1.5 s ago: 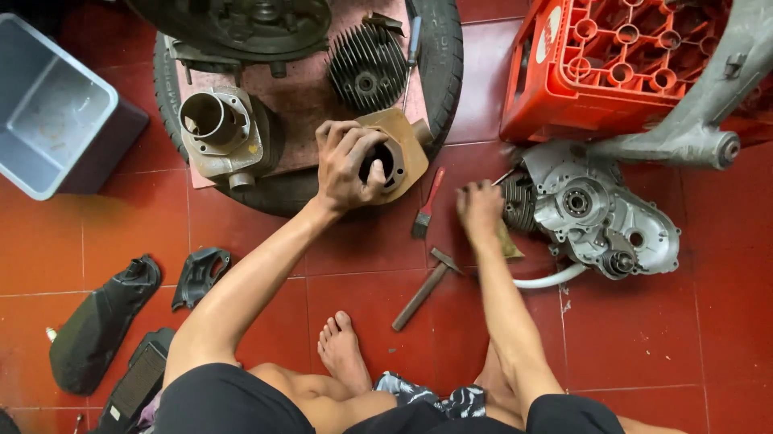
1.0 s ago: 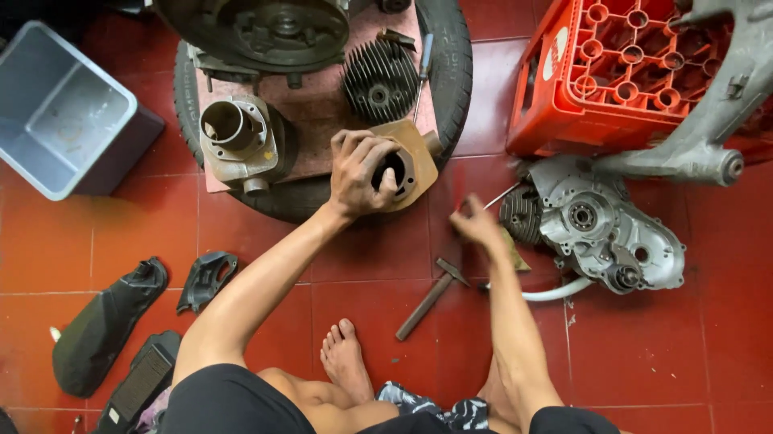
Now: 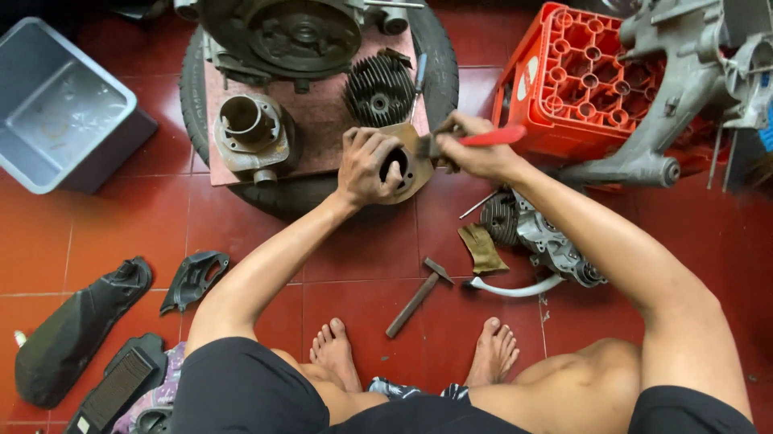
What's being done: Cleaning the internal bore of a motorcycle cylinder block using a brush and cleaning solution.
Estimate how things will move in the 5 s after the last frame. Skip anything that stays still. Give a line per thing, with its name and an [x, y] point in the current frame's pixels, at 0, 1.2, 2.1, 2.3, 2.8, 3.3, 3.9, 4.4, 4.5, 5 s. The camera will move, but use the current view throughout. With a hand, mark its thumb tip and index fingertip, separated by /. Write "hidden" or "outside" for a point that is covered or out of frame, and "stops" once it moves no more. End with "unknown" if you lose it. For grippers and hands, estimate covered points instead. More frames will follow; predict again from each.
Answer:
red-handled brush: [469, 141] [478, 147] [456, 199] [456, 208] [450, 221] [447, 214] [454, 192] [465, 102] [465, 107] [460, 119]
right hand: [429, 151]/[433, 150] [439, 157]/[441, 159] [423, 183]/[421, 172] [425, 193]/[418, 196] [424, 196]/[415, 195] [420, 193]/[412, 193] [422, 185]/[415, 187] [428, 112]/[431, 106] [431, 126]/[431, 124] [434, 148]/[434, 145]

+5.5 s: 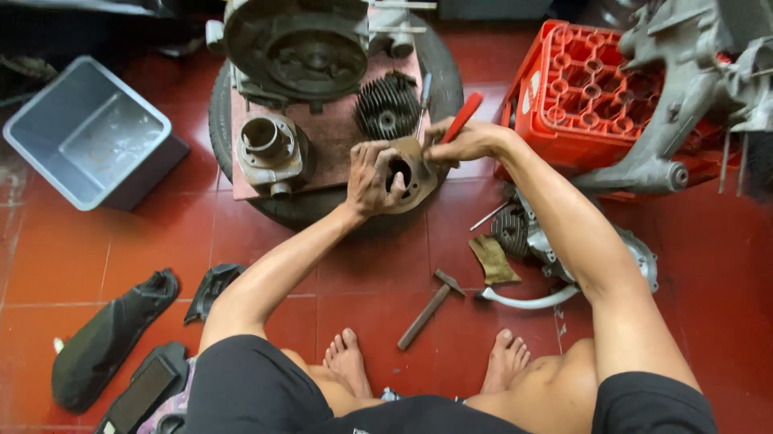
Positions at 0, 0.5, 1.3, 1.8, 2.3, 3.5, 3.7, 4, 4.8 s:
red-handled brush: [452, 131] [441, 131] [441, 117] [437, 118] [441, 125] [450, 148] [455, 164] [447, 173] [458, 170]
left hand: [402, 175]/[398, 156] [411, 177]/[402, 149] [409, 169]/[406, 154] [422, 195]/[405, 161] [418, 192]/[401, 153] [414, 192]/[401, 156] [415, 191]/[403, 155] [408, 193]/[396, 157] [407, 194]/[391, 160]
right hand: [429, 154]/[428, 153] [422, 150]/[422, 145] [422, 138]/[428, 128] [417, 135]/[424, 129] [421, 152]/[429, 143] [436, 169]/[433, 165] [437, 177]/[434, 173] [434, 183]/[434, 181] [437, 168]/[437, 167]

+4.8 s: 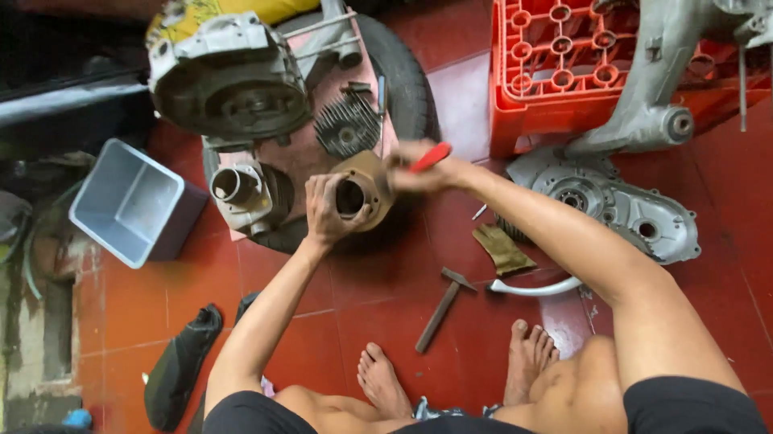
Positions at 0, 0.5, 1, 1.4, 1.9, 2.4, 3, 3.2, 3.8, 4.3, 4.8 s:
red-handled brush: [414, 168] [427, 150] [419, 157] [409, 171] [419, 184] [415, 203] [412, 210] [423, 194] [419, 209] [416, 202] [431, 172]
left hand: [370, 204]/[345, 173] [375, 203]/[353, 170] [373, 209]/[361, 175] stops
right hand: [389, 173]/[391, 171] [398, 174]/[396, 167] [393, 173]/[393, 171] [383, 190]/[377, 181] [391, 194]/[383, 191] [391, 208]/[385, 205] [386, 216]/[377, 217] [390, 205]/[385, 209] [387, 213]/[383, 216] [384, 209]/[384, 212] [396, 192]/[396, 182]

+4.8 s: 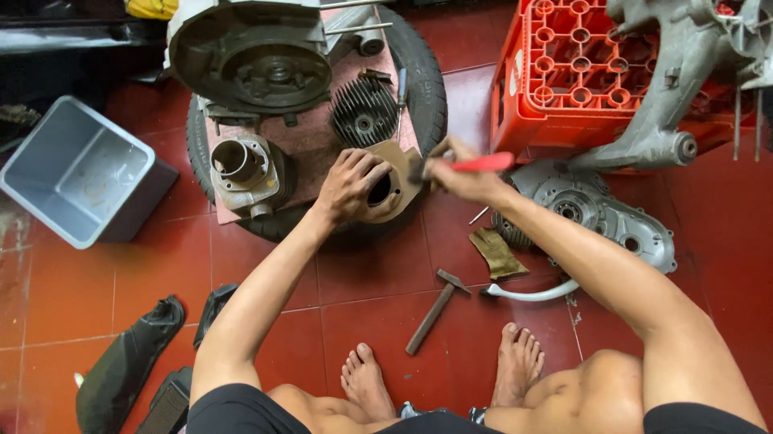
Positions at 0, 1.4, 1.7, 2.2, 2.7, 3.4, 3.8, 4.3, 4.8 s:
red-handled brush: [461, 166] [439, 146] [435, 130] [431, 132] [399, 124] [400, 119] [409, 117] [411, 109] [410, 121]
left hand: [400, 192]/[391, 167] [394, 193]/[387, 167] [394, 193]/[387, 163] [395, 194]/[386, 165] [398, 191]/[366, 160] stops
right hand: [425, 183]/[424, 174] [408, 157]/[405, 150] [408, 152]/[405, 146] [405, 151]/[405, 148] [388, 147]/[388, 140] [394, 159]/[392, 154] [401, 149]/[401, 145] [399, 133]/[404, 129] [395, 145]/[393, 143]

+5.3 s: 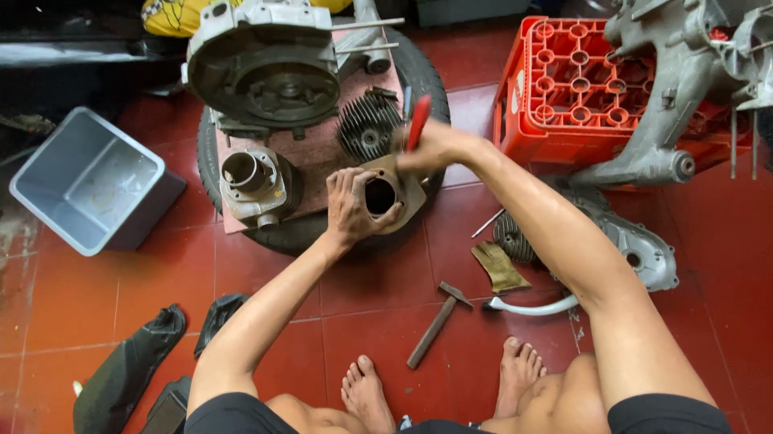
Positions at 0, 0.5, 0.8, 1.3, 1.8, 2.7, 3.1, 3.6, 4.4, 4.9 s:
red-handled brush: [413, 137] [416, 148] [424, 167] [448, 168] [450, 188] [429, 204] [433, 206] [410, 240] [458, 203] [449, 213]
left hand: [402, 203]/[376, 172] [403, 202]/[375, 170] [399, 198]/[382, 168] [393, 189]/[391, 168] [388, 178]/[387, 157] stops
right hand: [401, 168]/[400, 157] [408, 188]/[411, 181] [410, 185]/[409, 184] [414, 186]/[416, 188] [409, 201]/[408, 203] [400, 196]/[394, 195] [400, 193]/[399, 195] [388, 211]/[384, 210] [422, 186]/[415, 189] [413, 194]/[406, 198]

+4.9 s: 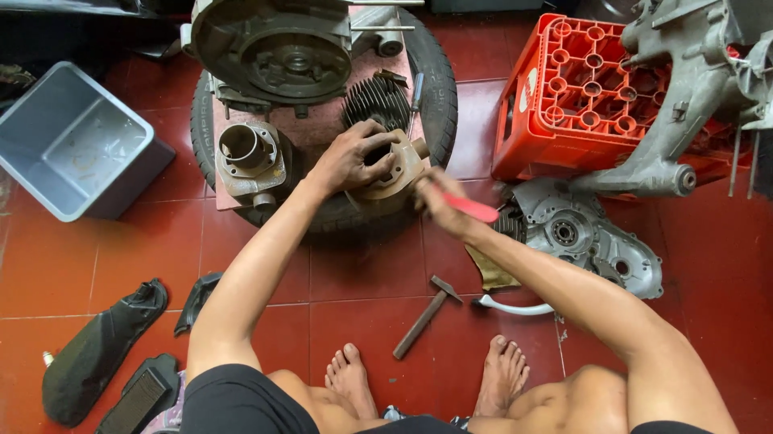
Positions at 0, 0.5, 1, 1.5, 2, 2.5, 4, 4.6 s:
red-handled brush: [454, 203] [438, 219] [452, 200] [464, 193] [467, 186] [469, 185] [442, 199] [464, 188]
right hand: [420, 181]/[412, 185] [407, 192]/[399, 196] [415, 185]/[415, 178] [424, 175]/[432, 169] [430, 172]/[435, 170] [435, 170]/[438, 169] [411, 178]/[416, 175] [430, 170]/[436, 168]

